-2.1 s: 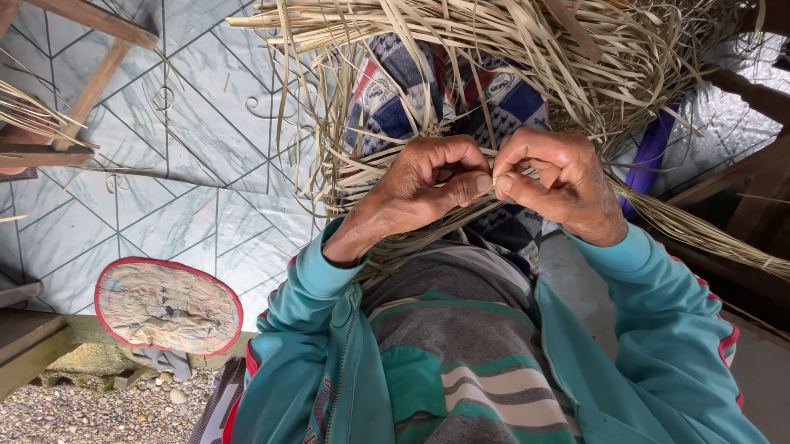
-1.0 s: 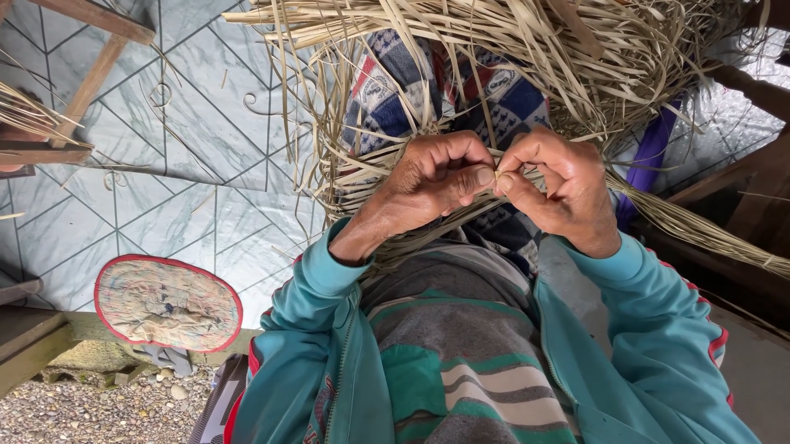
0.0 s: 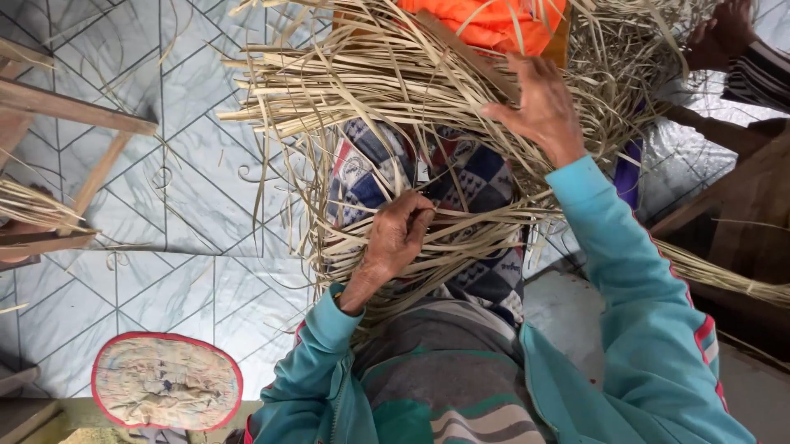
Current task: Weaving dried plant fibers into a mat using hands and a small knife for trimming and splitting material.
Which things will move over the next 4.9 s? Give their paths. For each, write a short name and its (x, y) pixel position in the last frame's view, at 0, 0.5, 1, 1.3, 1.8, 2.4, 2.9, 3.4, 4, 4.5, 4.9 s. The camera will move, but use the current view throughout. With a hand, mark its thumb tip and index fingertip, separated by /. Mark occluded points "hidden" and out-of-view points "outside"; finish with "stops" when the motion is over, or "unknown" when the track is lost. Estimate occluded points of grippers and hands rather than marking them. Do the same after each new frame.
small knife with pink handle: hidden hidden hidden hidden hidden hidden hidden hidden hidden (555, 56) (619, 37)
bundle of loose dried fiber strips: (444, 89) (445, 61) (461, 38) (442, 62) (436, 83) stops
partly woven mat with long fiber strands: (426, 247) (427, 242) (436, 247) (434, 247) (429, 250) (426, 250) (426, 249) (418, 254) (415, 257) (389, 265) (382, 270)
left hand: (427, 215)/(429, 216) (429, 219)/(432, 214) (434, 224)/(436, 220) (431, 225)/(433, 223) (427, 225)/(432, 220) (424, 225)/(427, 221) (422, 224)/(427, 219) (424, 218)/(426, 215) (416, 214)/(418, 211) (404, 208)/(409, 202) (401, 215)/(404, 205)
right hand: (480, 112)/(507, 58) (480, 87)/(487, 40) (494, 72)/(495, 17) (457, 109)/(475, 44) (577, 41)/(576, 39) (556, 94)/(546, 68) (549, 82)/(544, 73) (555, 89)/(550, 69) (552, 95)/(547, 78) (579, 57)/(574, 46) (635, 48)/(644, 38)

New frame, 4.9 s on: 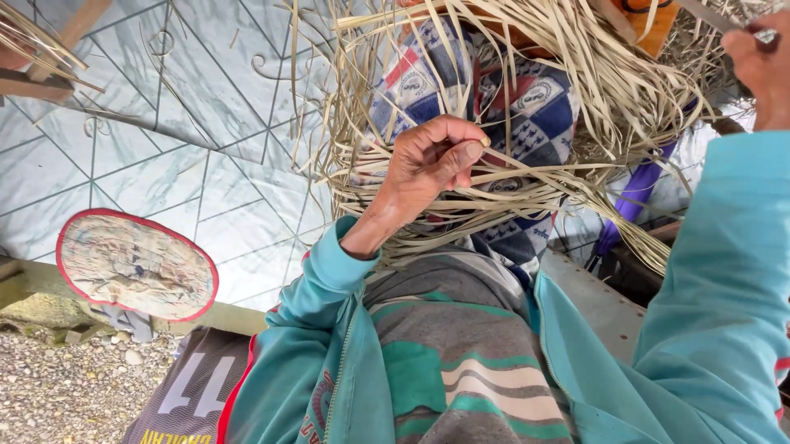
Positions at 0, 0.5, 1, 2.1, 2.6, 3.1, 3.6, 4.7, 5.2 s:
small knife with pink handle: (718, 20) (613, 95) (510, 127) (506, 129) (504, 132) (504, 145) (510, 143) (517, 137) (517, 138)
partly woven mat with long fiber strands: (438, 210) (454, 205) (453, 197) (463, 203) (464, 203) (462, 201) (459, 200) (455, 191) (451, 185)
left hand: (476, 153)/(482, 143) (496, 154)/(502, 141) (499, 154)/(505, 145) (502, 150)/(505, 147) (502, 147)/(505, 145) (500, 148)/(503, 153) (497, 154)/(503, 152) (504, 152)/(509, 143) (505, 149)/(509, 141)
right hand: (731, 37)/(744, 28) (603, 162)/(595, 143) (532, 192)/(527, 152) (525, 189)/(524, 151) (520, 190)/(519, 153) (517, 197)/(517, 162) (527, 195)/(525, 159) (521, 191)/(523, 158) (512, 187)/(520, 156)

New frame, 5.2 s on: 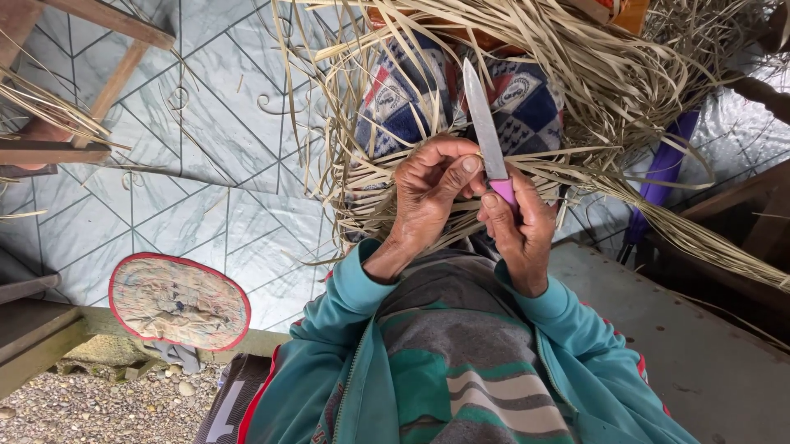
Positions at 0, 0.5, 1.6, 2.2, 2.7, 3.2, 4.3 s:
small knife with pink handle: (490, 144) (485, 144) (501, 159) (498, 162) (492, 159) (501, 160) (539, 140)
left hand: (475, 159)/(479, 150) (472, 159)/(478, 156) (485, 170)/(491, 164) (486, 171)/(491, 169) (482, 174)/(487, 176) (486, 174)/(494, 171) (488, 185)/(493, 176)
right hand: (490, 194)/(495, 162) (491, 198)/(496, 165) (509, 214)/(505, 184) (506, 217)/(507, 188) (508, 214)/(505, 185) (505, 218)/(509, 184) (516, 197)/(509, 189)

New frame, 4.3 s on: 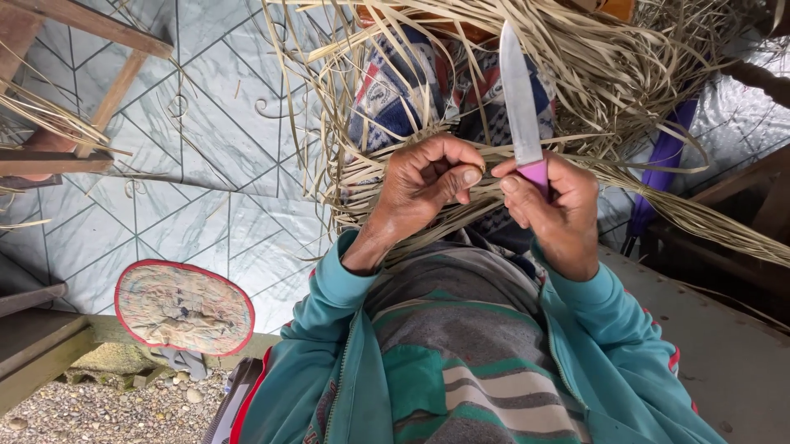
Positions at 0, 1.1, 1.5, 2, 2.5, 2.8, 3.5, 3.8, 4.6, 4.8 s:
small knife with pink handle: (525, 123) (504, 113) (492, 119) (458, 147) (456, 146) (468, 128) (491, 121) (496, 120) (480, 124) (476, 132)
partly woven mat with long fiber strands: (417, 187) (409, 178) (404, 174) (399, 170) stops
left hand: (475, 170)/(480, 161) (485, 180)/(470, 180) (469, 173)/(471, 176) (457, 168)/(465, 176) (457, 175)/(465, 179) (458, 175)/(465, 179) (463, 172)/(473, 176) (468, 171)/(468, 177) (462, 171)/(466, 179) (460, 169)/(468, 174)
right hand: (505, 181)/(498, 174) (496, 173)/(495, 175) (488, 169)/(486, 175) (479, 166)/(478, 170) (477, 168)/(476, 170) (477, 171)/(478, 175) stops

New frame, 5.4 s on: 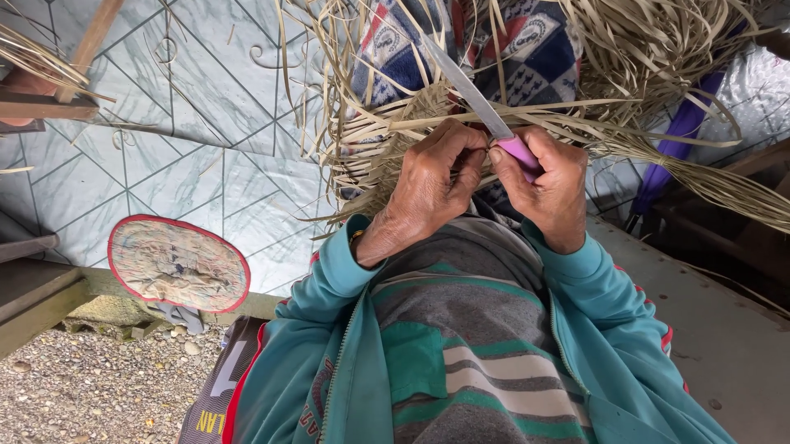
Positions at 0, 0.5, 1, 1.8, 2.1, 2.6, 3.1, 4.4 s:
small knife with pink handle: (481, 107) (478, 109) (476, 132) (496, 94) (515, 91) (516, 116) (516, 122) (513, 131)
left hand: (477, 144)/(486, 151) (478, 141)/(486, 148) (470, 146)/(478, 155) (474, 152)/(483, 157) (490, 146)/(497, 135) (492, 143)/(500, 131) (497, 146)/(505, 133) (502, 147)/(508, 139)
right hand: (500, 144)/(500, 153) (498, 145)/(501, 152) (497, 142)/(496, 149) (494, 147)/(498, 160) (503, 145)/(506, 157) (522, 154)/(519, 146) (518, 152)/(517, 145) (511, 151)/(509, 165)

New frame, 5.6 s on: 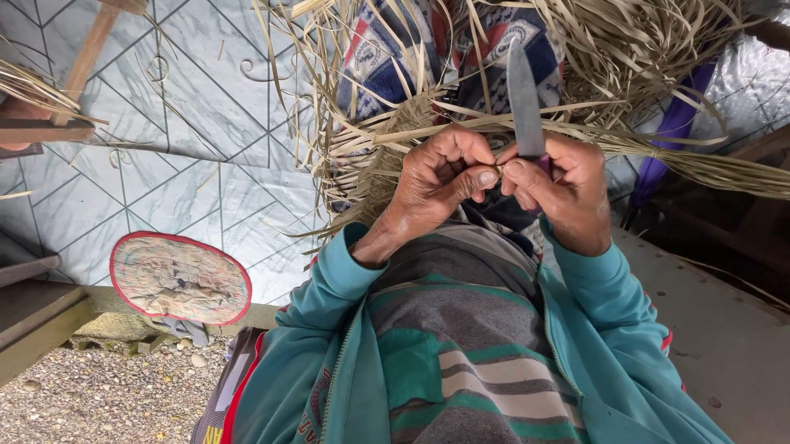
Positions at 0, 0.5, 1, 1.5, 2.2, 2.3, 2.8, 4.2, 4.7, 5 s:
small knife with pink handle: (528, 126) (522, 126) (518, 127) (512, 125) (507, 117) (509, 116) (510, 117) (562, 108) (539, 106) (539, 98)
partly woven mat with long fiber strands: (395, 142) (395, 140) (394, 141) (393, 145) (391, 146) (391, 146) (391, 145) (390, 147) (384, 160) (373, 167)
left hand: (494, 174)/(492, 155) (494, 175)/(493, 157) (495, 176)/(493, 159) (485, 160)/(482, 166) (468, 151)/(476, 161) (471, 154)/(478, 165) (478, 156)/(478, 165) (480, 164)/(478, 177) (494, 162)/(479, 160) (478, 144)/(474, 147)
right hand: (511, 164)/(506, 166) (510, 164)/(507, 167) (505, 166)/(504, 171) (493, 156)/(493, 163) (491, 152)/(486, 163) (490, 152)/(489, 164) (491, 155)/(491, 160) (527, 144)/(526, 151) (507, 129)/(509, 136) (511, 121)/(510, 123)

